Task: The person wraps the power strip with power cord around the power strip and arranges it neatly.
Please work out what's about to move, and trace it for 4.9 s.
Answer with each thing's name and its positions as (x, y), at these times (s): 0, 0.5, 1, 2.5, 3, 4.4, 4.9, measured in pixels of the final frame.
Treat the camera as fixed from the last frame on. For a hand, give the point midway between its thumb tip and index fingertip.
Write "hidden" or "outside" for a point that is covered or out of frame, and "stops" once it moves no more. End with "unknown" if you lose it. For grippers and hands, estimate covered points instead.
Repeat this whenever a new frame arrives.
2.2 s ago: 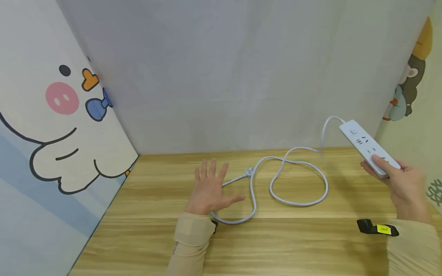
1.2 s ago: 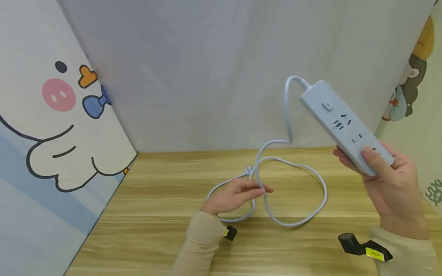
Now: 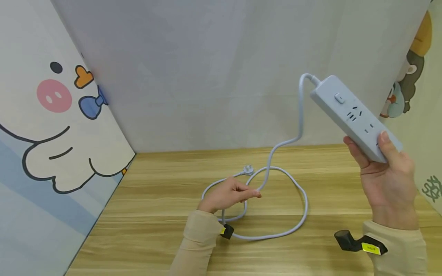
white power strip with cord: (356, 119) (344, 130) (316, 172) (319, 142) (319, 141) (320, 137) (319, 155)
left hand: (253, 194) (251, 197) (245, 182) (246, 176) (247, 177) (248, 178) (237, 174)
right hand: (363, 128) (357, 134) (325, 160) (325, 142) (325, 141) (330, 136) (330, 148)

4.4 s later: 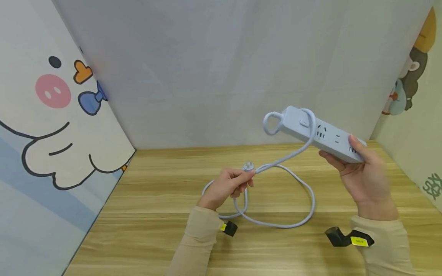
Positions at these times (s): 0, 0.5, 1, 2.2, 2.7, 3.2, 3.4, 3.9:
white power strip with cord: (323, 135) (322, 154) (307, 182) (297, 190) (290, 170) (296, 150) (299, 145) (303, 141)
left hand: (249, 177) (238, 172) (239, 172) (235, 156) (250, 160) (264, 168) (268, 171) (269, 173)
right hand: (334, 135) (334, 146) (317, 165) (305, 177) (298, 162) (304, 148) (308, 144) (313, 141)

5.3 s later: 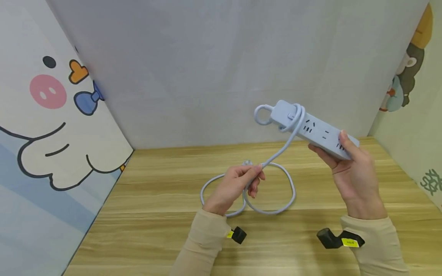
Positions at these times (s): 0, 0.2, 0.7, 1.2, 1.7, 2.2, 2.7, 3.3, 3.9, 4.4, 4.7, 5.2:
white power strip with cord: (314, 130) (324, 125) (340, 122) (326, 132) (307, 171) (297, 191) (287, 195) (287, 175) (291, 154) (295, 144) (306, 137) (308, 134)
left hand: (257, 172) (248, 171) (249, 172) (242, 165) (237, 162) (233, 160) (234, 158) (244, 159) (257, 163) (266, 169) (270, 173) (270, 181)
right hand: (326, 131) (337, 131) (355, 128) (340, 133) (320, 158) (308, 175) (293, 182) (292, 166) (298, 150) (304, 142) (316, 137) (318, 135)

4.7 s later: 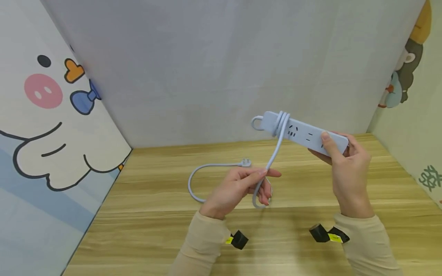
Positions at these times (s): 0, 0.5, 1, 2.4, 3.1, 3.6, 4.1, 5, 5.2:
white power strip with cord: (304, 134) (305, 131) (311, 128) (317, 128) (300, 161) (294, 175) (286, 181) (284, 160) (285, 153)
left hand: (268, 171) (267, 179) (267, 179) (241, 168) (233, 162) (232, 160) (235, 160) (258, 166) (250, 161)
right hand: (314, 134) (316, 132) (322, 130) (331, 129) (312, 147) (304, 160) (291, 168) (289, 154) (292, 150)

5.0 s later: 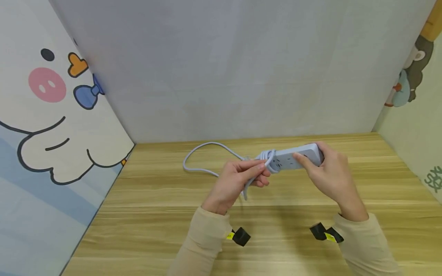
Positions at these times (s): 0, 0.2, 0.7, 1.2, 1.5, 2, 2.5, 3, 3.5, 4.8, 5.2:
white power strip with cord: (288, 159) (289, 152) (295, 144) (307, 135) (314, 132) (319, 129) (318, 129) (323, 126) (324, 127) (297, 167) (291, 174)
left hand: (261, 164) (253, 159) (260, 163) (267, 172) (272, 182) (272, 188) (269, 182) (262, 178) (252, 177) (231, 153) (235, 154)
right hand: (292, 153) (296, 148) (304, 142) (317, 134) (325, 131) (331, 128) (333, 129) (336, 128) (339, 127) (307, 152) (297, 161)

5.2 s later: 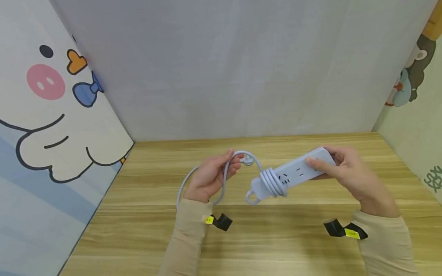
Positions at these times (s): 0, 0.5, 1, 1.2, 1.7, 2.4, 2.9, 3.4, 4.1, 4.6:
white power strip with cord: (292, 173) (288, 174) (289, 165) (288, 165) (288, 150) (315, 129) (325, 123) (320, 126) (306, 144) (293, 170)
left hand: (235, 153) (249, 159) (258, 167) (258, 167) (263, 168) (272, 177) (264, 182) (255, 176) (239, 166) (234, 160)
right hand: (298, 160) (289, 163) (288, 159) (286, 160) (293, 148) (329, 129) (340, 126) (336, 127) (323, 135) unknown

